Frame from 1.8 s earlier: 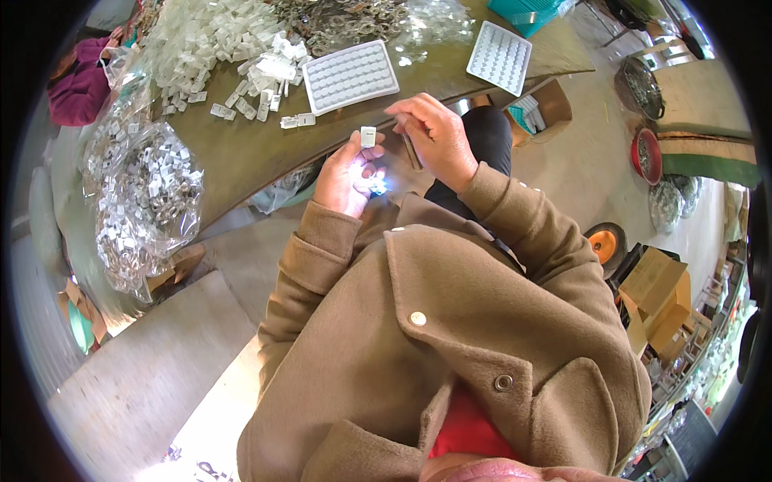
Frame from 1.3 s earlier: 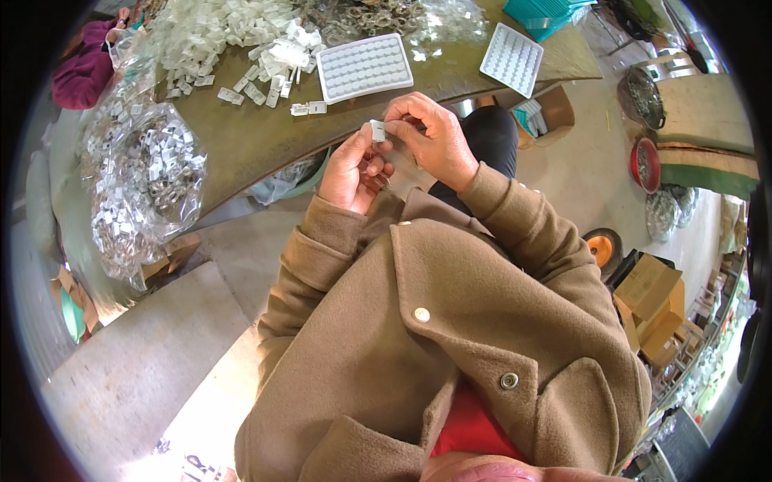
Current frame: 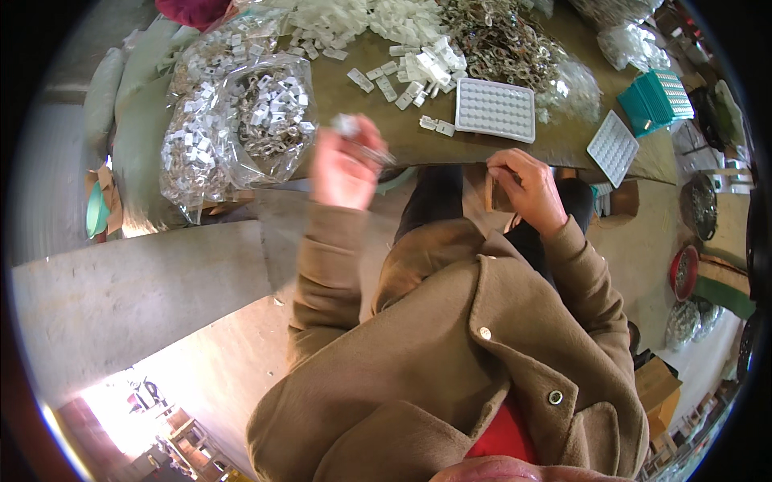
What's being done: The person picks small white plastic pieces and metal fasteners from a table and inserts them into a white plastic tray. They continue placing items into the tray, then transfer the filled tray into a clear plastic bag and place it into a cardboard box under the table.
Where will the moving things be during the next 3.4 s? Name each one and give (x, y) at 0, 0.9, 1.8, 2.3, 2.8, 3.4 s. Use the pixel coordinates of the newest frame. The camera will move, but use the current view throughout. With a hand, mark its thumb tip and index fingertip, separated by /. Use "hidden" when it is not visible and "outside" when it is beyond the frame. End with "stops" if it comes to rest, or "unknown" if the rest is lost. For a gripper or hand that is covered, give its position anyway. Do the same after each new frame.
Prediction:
clear plastic bag of assembled keychains: (271, 113) (271, 113) (271, 113) (236, 110) (268, 106) (254, 105)
left hand: (323, 136)/(357, 128) (408, 122)/(399, 112) (307, 170)/(302, 182) (215, 156)/(227, 174) (210, 140)/(215, 159) (260, 140)/(282, 165)
right hand: (496, 171)/(495, 165) (504, 140)/(505, 127) (306, 80)/(317, 38) (245, 29)/(252, 30) (242, 25)/(249, 21) (237, 65)/(230, 54)

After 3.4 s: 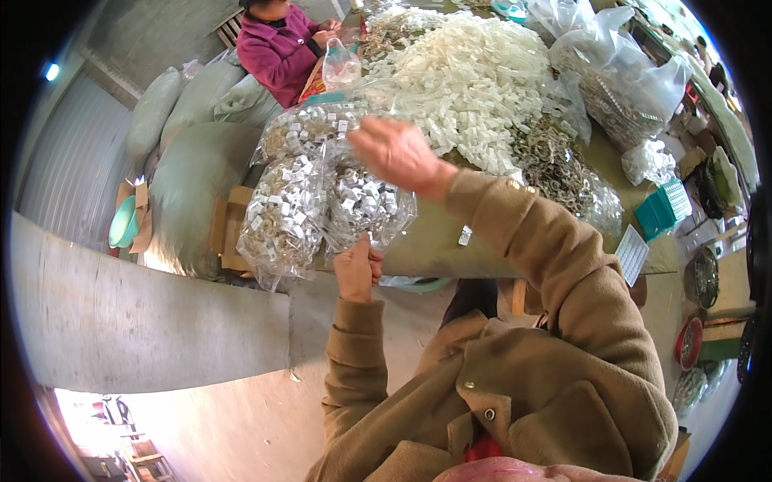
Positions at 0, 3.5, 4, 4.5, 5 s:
clear plastic bag of assembled keychains: (365, 199) (387, 209) stops
left hand: (361, 232)/(376, 259) (451, 239)/(451, 234) (474, 236)/(476, 231) (493, 211)/(493, 189) (486, 212)/(489, 195)

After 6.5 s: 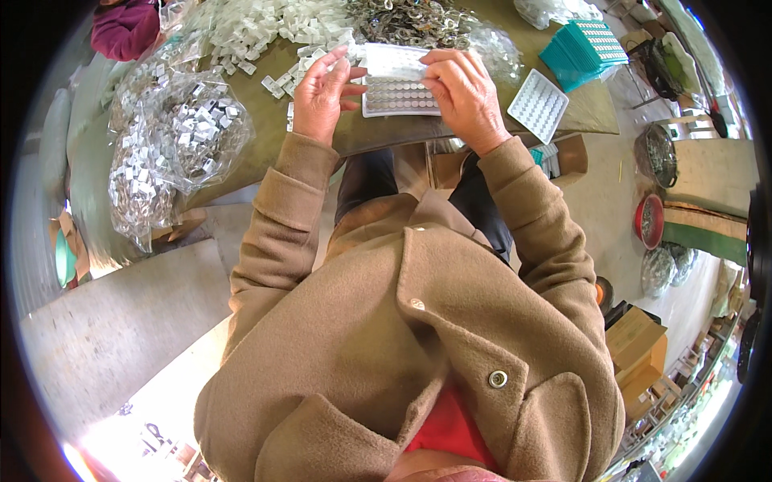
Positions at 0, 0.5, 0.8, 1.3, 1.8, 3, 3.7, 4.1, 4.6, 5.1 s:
white plastic dimpled tray: (399, 63) (400, 82) (405, 86) (400, 87) (399, 88) (400, 106) (398, 140) (411, 157) (447, 165) (457, 161)
left hand: (348, 66)/(350, 59) (370, 89)/(361, 81) (368, 91)/(361, 80) (351, 95)/(353, 80) (354, 99)/(355, 85) (401, 141)/(417, 141) (398, 153)/(399, 146) (403, 173)/(412, 158) (440, 172)/(450, 161) (450, 168)/(460, 158)
right hand: (426, 80)/(431, 74) (423, 105)/(420, 99) (424, 107)/(423, 102) (409, 108)/(403, 85) (401, 101)/(400, 74) (403, 98)/(408, 81) (412, 135)/(434, 123) (422, 153)/(410, 146) (456, 162)/(448, 151) (546, 141)/(542, 142)

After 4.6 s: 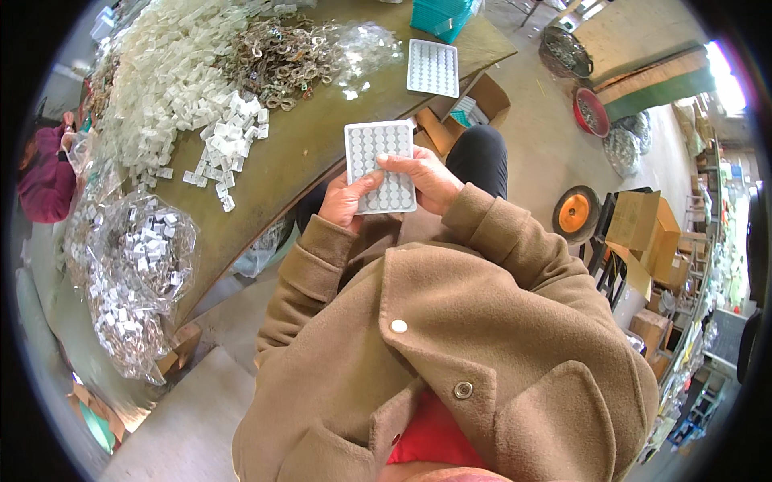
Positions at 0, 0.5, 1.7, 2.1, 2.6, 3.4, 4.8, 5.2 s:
clear plastic bag of assembled keychains: (153, 245) (153, 245) (153, 245) (153, 245) (153, 245) (153, 245) (153, 245) (138, 285)
white plastic dimpled tray: (380, 166) (388, 157) (373, 143) (372, 138) hidden hidden hidden hidden
white plastic dimpled tray: (433, 67) (433, 67) (386, 109) (383, 113) (374, 122) (395, 149) (248, 193) (153, 208)
left hand: (376, 175)/(380, 161) (383, 167)/(388, 154) (372, 118)/(380, 110) (337, 108)/(371, 102) (367, 123)/(367, 116) (389, 151)/(391, 138) (102, 273)/(107, 260) (158, 294)/(191, 287)
right hand: (384, 158)/(373, 153) (455, 95)/(453, 99) (428, 112)/(431, 113) (426, 113)/(428, 115) (417, 121)/(425, 114) (397, 138)/(381, 136) (243, 184)/(236, 186) (151, 198)/(148, 205)

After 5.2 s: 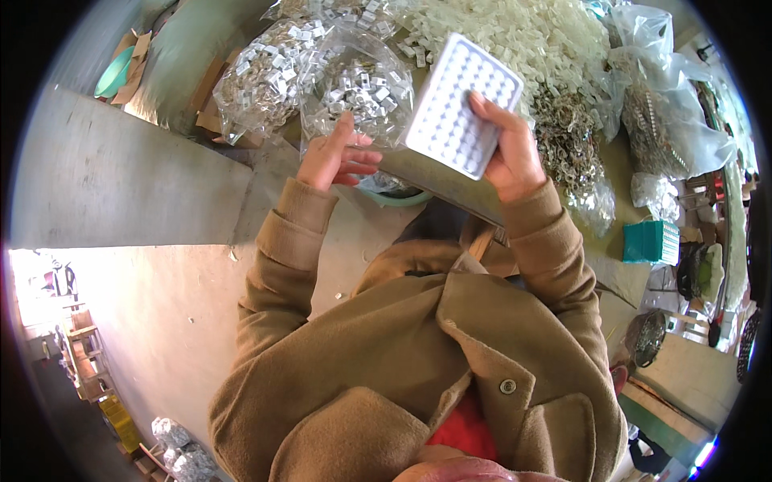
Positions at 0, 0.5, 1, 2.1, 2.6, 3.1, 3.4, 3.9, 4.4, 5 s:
clear plastic bag of assembled keychains: (357, 94) (357, 72) (360, 71) (378, 74) (373, 89) (375, 90) (371, 92) (366, 93) (352, 94) (520, 117)
white plastic dimpled tray: (464, 106) (344, 95) (361, 84) (376, 74) (356, 86) (364, 81) (363, 87) (354, 83) (344, 90) (526, 102)
left hand: (349, 117)/(362, 147) (323, 113)/(326, 110) (344, 105)/(345, 117) (377, 96)/(335, 60) (354, 80)/(339, 79) (346, 73)/(336, 83) (347, 80)/(336, 91) (339, 76)/(331, 91) (315, 98)/(307, 88) (481, 114)/(517, 102)
right hand: (472, 101)/(457, 95) (351, 80)/(345, 82) (360, 85)/(372, 88) (371, 89)/(376, 92) (379, 84)/(377, 55) (394, 71)/(391, 48) (363, 39)/(361, 26) (361, 99)/(353, 39) (349, 80)/(348, 66) (551, 92)/(563, 78)

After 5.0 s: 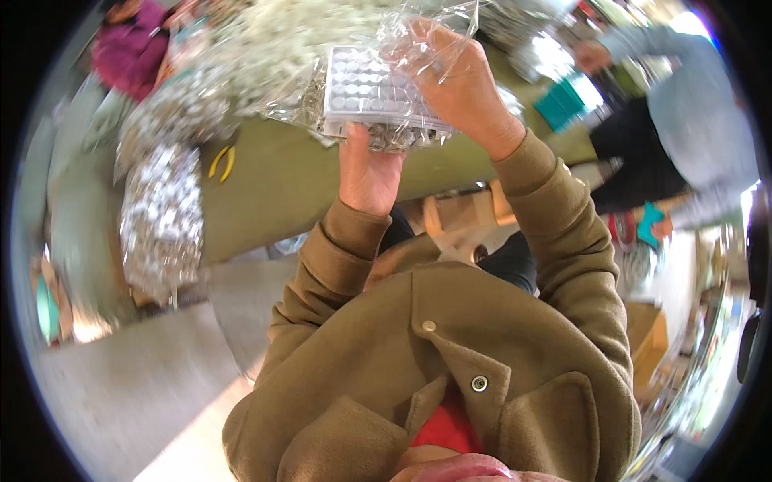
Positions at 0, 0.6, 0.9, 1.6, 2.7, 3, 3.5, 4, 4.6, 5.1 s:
clear plastic bag of assembled keychains: (380, 96) (563, 202) (560, 214) (508, 249) (475, 232) (468, 229) (470, 229) hidden hidden (475, 210)
white plastic dimpled tray: (376, 89) (569, 202) (570, 214) (517, 238) (481, 228) (473, 226) (477, 226) hidden hidden hidden
left hand: (345, 129)/(368, 88) (545, 192)/(554, 176) (548, 200)/(554, 195) (503, 208)/(504, 221) (507, 171)/(490, 179) stops
right hand: (392, 58)/(393, 36) (567, 189)/(573, 173) (563, 205)/(582, 177) (517, 231)/(506, 229) (452, 205)/(452, 202) (468, 223)/(463, 217) (472, 211)/(467, 218) (462, 208)/(462, 218) (449, 204)/(448, 215) (455, 190)/(467, 199)

